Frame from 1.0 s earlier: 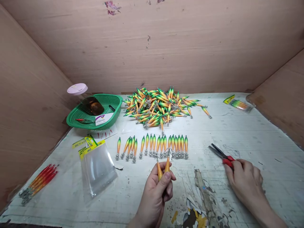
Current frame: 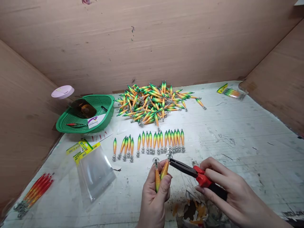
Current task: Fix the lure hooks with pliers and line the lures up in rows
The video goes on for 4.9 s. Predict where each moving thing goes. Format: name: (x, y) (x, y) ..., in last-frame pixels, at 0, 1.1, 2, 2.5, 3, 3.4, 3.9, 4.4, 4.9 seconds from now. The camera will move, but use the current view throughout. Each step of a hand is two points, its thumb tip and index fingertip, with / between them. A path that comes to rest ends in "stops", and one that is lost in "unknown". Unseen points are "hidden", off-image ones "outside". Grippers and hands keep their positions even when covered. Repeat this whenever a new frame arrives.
red-handled pliers: (199, 177) (200, 181) (198, 177) (198, 174) (203, 177) (224, 163) (195, 179) (193, 178) (192, 177)
green and orange squid lure: (165, 170) (164, 172) (162, 169) (162, 166) (163, 165) (158, 166) (157, 170) stops
green and orange squid lure: (157, 179) (156, 182) (156, 178) (154, 172) (154, 169) (154, 173) (148, 166) (150, 169) (148, 169)
left hand: (168, 175)/(165, 163) (165, 177)/(160, 166) (165, 172)/(167, 166) (165, 169)/(164, 161) (163, 167)/(168, 160) (156, 165)/(165, 157) (164, 170)/(158, 165) (160, 171)/(159, 170) (158, 171)/(160, 172)
right hand: (201, 182)/(205, 192) (201, 188)/(202, 195) (199, 182)/(201, 190) (194, 180)/(204, 189) (199, 181)/(211, 191) (222, 173)/(222, 174) (197, 189)/(199, 199) (194, 187)/(197, 197) (194, 185)/(198, 193)

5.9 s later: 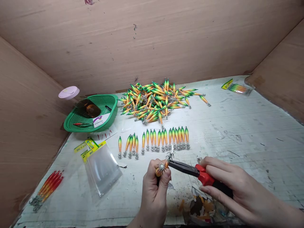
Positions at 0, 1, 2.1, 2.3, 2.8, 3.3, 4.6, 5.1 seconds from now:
red-handled pliers: (201, 175) (229, 146) (230, 143) (230, 142) (229, 142) (235, 141) (204, 135) (208, 128)
green and orange squid lure: (166, 165) (156, 149) (194, 136) stops
green and orange squid lure: (159, 171) (153, 151) (191, 138) stops
green and orange squid lure: (205, 100) (205, 100) (205, 100) (205, 100) (208, 103) (211, 106) (200, 148) (200, 136)
green and orange squid lure: (188, 101) (188, 101) hidden hidden hidden (208, 107) (186, 159) (179, 156)
left hand: (167, 169)/(168, 176) (160, 150)/(164, 146) (191, 107)/(189, 103) (193, 98)/(189, 95) (209, 97)/(202, 97) (214, 103)/(211, 106) (195, 152)/(181, 148) (186, 146)/(172, 145)
right hand: (203, 182)/(207, 190) (223, 148)/(225, 152) (227, 145)/(231, 150) (228, 144)/(231, 148) (228, 144)/(230, 146) (234, 144)/(237, 148) (197, 142)/(195, 138) (202, 130)/(204, 132)

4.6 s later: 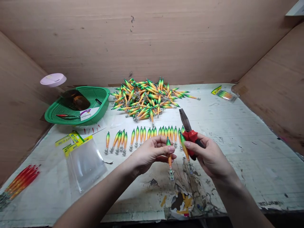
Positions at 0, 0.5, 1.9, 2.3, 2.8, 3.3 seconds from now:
red-handled pliers: (190, 134) (195, 129) (196, 182) (197, 179) (195, 178) (195, 177)
green and orange squid lure: (184, 146) (187, 136) (184, 137) stops
green and orange squid lure: (169, 155) (164, 152) (157, 158) stops
left hand: (179, 150)/(168, 146) (171, 143)/(159, 142) (172, 156)/(159, 148) (173, 156)/(160, 147) stops
right hand: (183, 140)/(182, 137) (189, 130)/(191, 133) (194, 190)/(204, 192) (197, 188)/(202, 187) (193, 186)/(199, 185) (193, 186)/(198, 183)

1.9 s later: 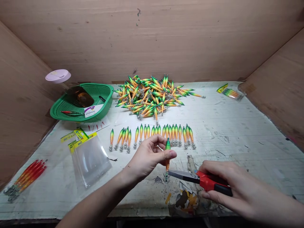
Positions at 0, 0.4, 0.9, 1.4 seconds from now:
right hand: (201, 188)/(212, 192) (205, 187)/(209, 186) (201, 185)/(206, 184) (201, 185)/(205, 182)

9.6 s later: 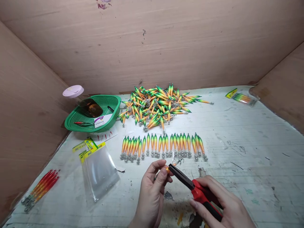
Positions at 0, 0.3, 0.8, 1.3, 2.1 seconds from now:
red-handled pliers: hidden (196, 192) (197, 185) (201, 188) (204, 184)
left hand: (169, 170)/(165, 164) (168, 167)/(168, 161) (166, 170)/(170, 166) (162, 174)/(170, 166) (166, 176)/(172, 166)

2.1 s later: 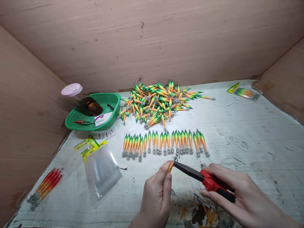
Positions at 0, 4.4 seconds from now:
red-handled pliers: (206, 180) (215, 189)
pair of green and orange squid lures: (170, 168) (177, 170)
left hand: (168, 173)/(174, 162) (173, 163)/(174, 162)
right hand: (203, 186)/(202, 181) (210, 200)/(205, 185)

